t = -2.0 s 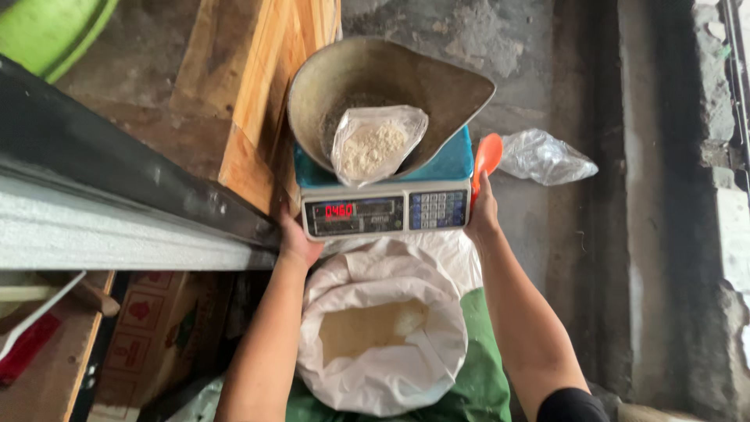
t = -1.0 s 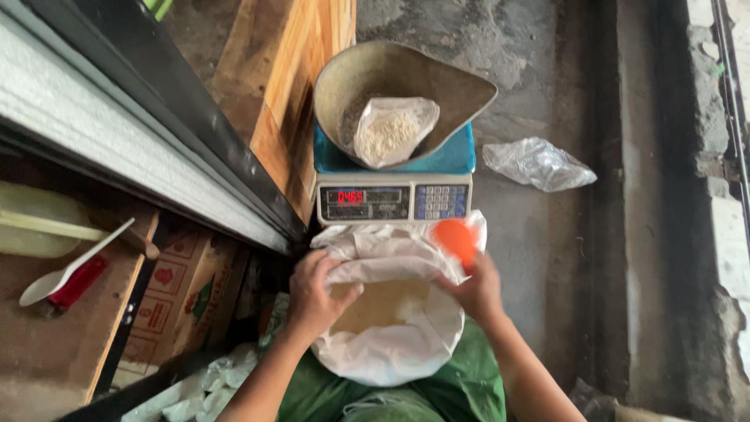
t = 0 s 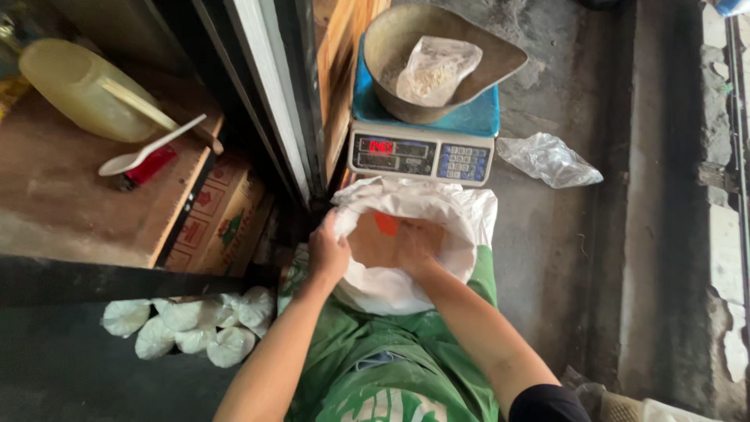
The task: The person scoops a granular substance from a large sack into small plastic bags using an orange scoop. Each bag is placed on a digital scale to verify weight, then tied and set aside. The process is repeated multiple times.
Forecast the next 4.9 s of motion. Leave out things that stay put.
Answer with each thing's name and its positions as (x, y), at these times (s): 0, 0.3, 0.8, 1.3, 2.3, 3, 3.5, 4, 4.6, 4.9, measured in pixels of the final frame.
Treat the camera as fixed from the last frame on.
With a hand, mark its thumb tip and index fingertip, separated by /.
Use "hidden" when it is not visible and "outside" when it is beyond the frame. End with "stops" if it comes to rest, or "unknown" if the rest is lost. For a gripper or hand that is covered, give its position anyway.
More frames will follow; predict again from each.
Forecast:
orange plastic scoop: (387, 224) (372, 248) (382, 245) (417, 239) (464, 76) (473, 60) (448, 196) (414, 237) (475, 81) (457, 71)
left hand: (344, 236)/(336, 207) (347, 238)/(339, 210) (345, 236)/(327, 215) (368, 196)/(355, 173) (420, 87)/(430, 55) (427, 80)/(433, 45) (363, 213)/(361, 190) (354, 237)/(352, 219) (389, 155)/(379, 132) (420, 115)/(411, 83)
right hand: (387, 248)/(401, 228) (378, 254)/(383, 251) (407, 257)/(409, 258) (446, 255)/(446, 255) (498, 88)/(500, 99) (499, 80)/(502, 78) (475, 228)/(469, 225) (440, 260)/(440, 260) (506, 116)/(511, 112) (482, 84)/(486, 94)

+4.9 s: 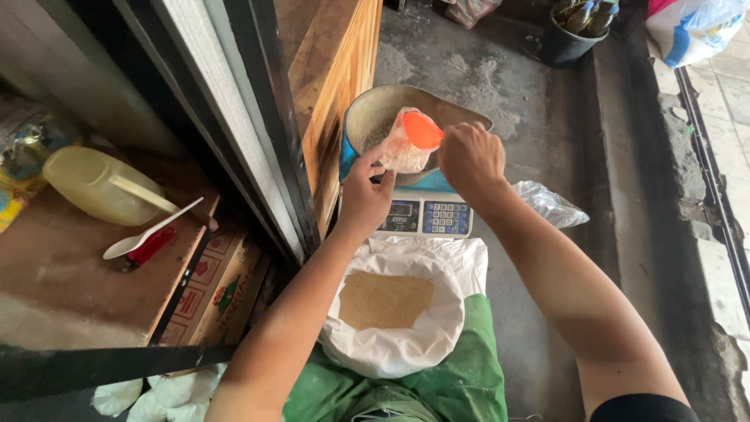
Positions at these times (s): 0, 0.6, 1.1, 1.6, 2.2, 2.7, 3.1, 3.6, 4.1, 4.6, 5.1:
orange plastic scoop: (422, 131) (417, 141) (430, 158) (416, 268) (384, 314) (351, 391) stops
small clear bag of flour: (402, 148) (403, 144) (403, 144) (403, 144) (403, 144) (403, 144) (403, 144) (404, 152) (385, 156) outside outside
left hand: (393, 173)/(382, 146) (388, 188)/(378, 165) (374, 201)/(363, 178) (347, 261)/(340, 240) (359, 296)/(352, 280) (364, 293)/(373, 257) (355, 260)/(377, 252) (363, 273)/(355, 252) (265, 306)/(253, 273) (277, 401)/(280, 351) outside
right hand: (446, 141)/(451, 149) (448, 152)/(449, 159) (463, 158)/(467, 161) (458, 253)/(462, 260) (412, 310)/(411, 304) (403, 286)/(380, 277) (377, 306)/(379, 274) (411, 174)/(416, 170) (402, 120)/(412, 125) (313, 356)/(302, 355) (300, 411)/(302, 390)

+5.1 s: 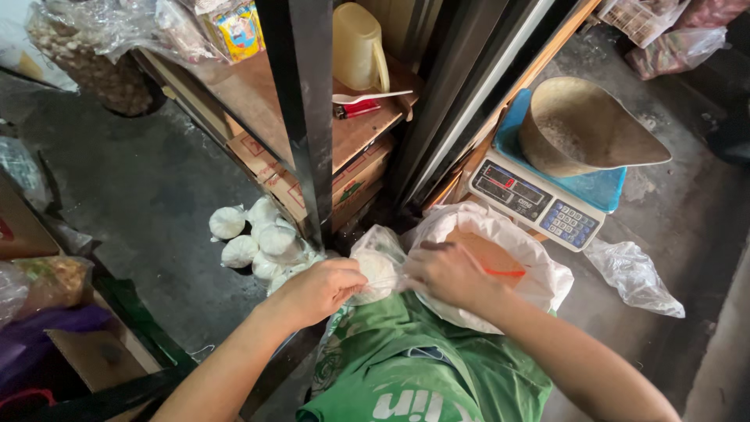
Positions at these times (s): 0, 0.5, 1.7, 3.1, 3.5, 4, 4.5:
small clear bag of flour: (376, 267) (391, 265) (398, 261) (400, 269) (401, 269) (410, 273) (405, 285)
left hand: (356, 292)/(360, 287) (368, 271)/(361, 269) (368, 264)/(359, 262) (382, 268)/(393, 254) (410, 276)/(410, 255) (401, 288)/(403, 257) (402, 280)/(413, 269)
right hand: (404, 285)/(411, 272) (430, 258)/(439, 253) (426, 266)/(434, 259) (407, 271)/(407, 267) (405, 275)/(403, 271) (397, 286)/(402, 247) (404, 270)/(401, 251)

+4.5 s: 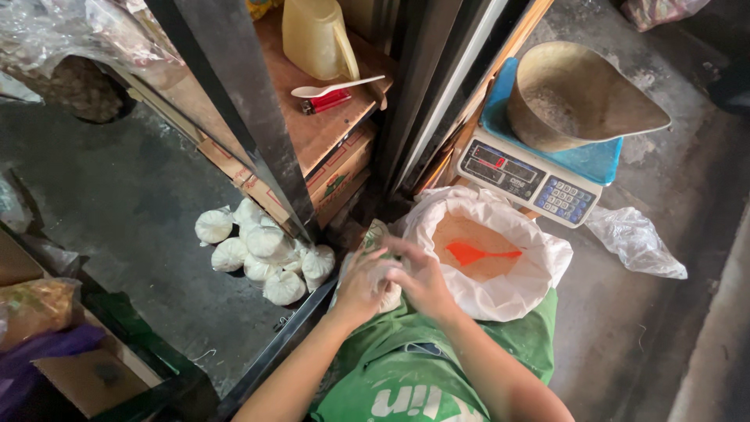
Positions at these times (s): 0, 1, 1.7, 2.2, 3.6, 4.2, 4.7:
small clear bag of flour: (388, 290) (389, 283) (383, 267) (371, 276) (391, 297) (375, 296) (371, 293)
left hand: (388, 280)/(398, 268) (389, 280)/(394, 277) (341, 240)/(346, 258) (365, 263)/(368, 284) (398, 300)/(387, 283) (383, 331)/(392, 323) (373, 307)/(375, 303)
right hand: (387, 272)/(383, 252) (394, 242)/(377, 252) (403, 283)/(400, 275) (417, 261)/(412, 267) (410, 302)/(405, 297) (396, 302)/(389, 310) (387, 322)/(383, 316)

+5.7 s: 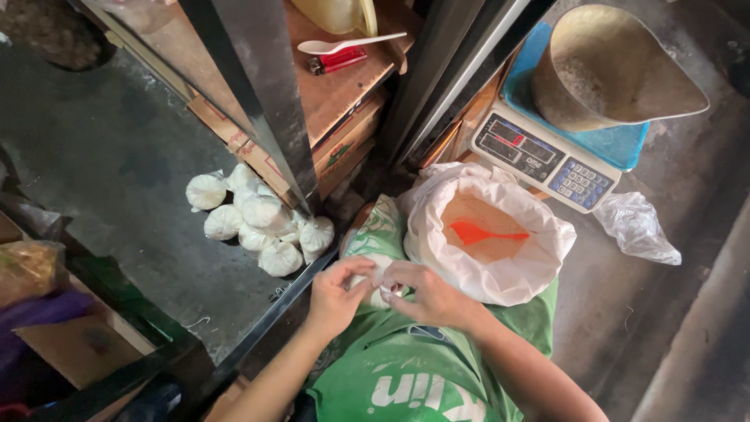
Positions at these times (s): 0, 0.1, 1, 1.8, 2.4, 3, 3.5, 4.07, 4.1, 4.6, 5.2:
small clear bag of flour: (375, 281) (375, 281) (377, 277) (377, 278) (374, 281) (380, 282) (370, 275) (223, 221) (221, 216) (225, 186) (225, 186)
left hand: (372, 281)/(371, 266) (376, 277)/(373, 270) (374, 278)/(372, 266) (377, 271)/(349, 263) (369, 270)/(345, 273) (375, 272)/(379, 259) (369, 276)/(372, 273) (221, 216)/(219, 218) (220, 211)/(218, 212) (358, 244)/(352, 223) (448, 290)/(446, 259)
right hand: (387, 299)/(383, 288) (388, 297)/(383, 285) (386, 281)/(382, 265) (384, 268)/(398, 265) (383, 273)/(381, 262) (377, 273)/(381, 266) (390, 273)/(392, 258) (404, 270)/(402, 242) (407, 270)/(405, 244) (439, 247)/(444, 225) (461, 331)/(459, 311)

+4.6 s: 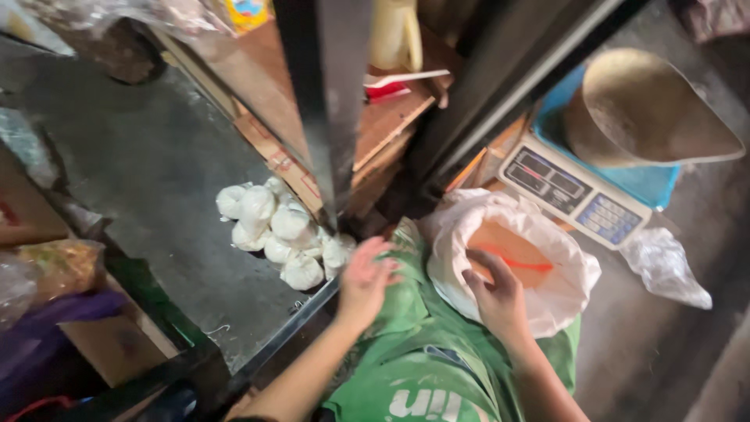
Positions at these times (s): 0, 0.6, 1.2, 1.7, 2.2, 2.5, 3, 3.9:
empty clear plastic bag: hidden hidden hidden hidden (452, 346) (453, 344) (456, 344) (477, 336)
left hand: (385, 264)/(379, 243) (475, 316)/(474, 284) (436, 342)/(451, 316) (445, 362)/(455, 327) (439, 354)/(449, 318) (441, 357)/(450, 322) (448, 362)/(458, 328) (441, 349)/(449, 331)
right hand: (467, 273)/(472, 251) (487, 360)/(485, 339) (453, 357)/(454, 353) (460, 366)/(470, 357) (456, 350)/(455, 346) (462, 351)/(462, 346) (461, 358)/(465, 353) (470, 350)/(471, 340)

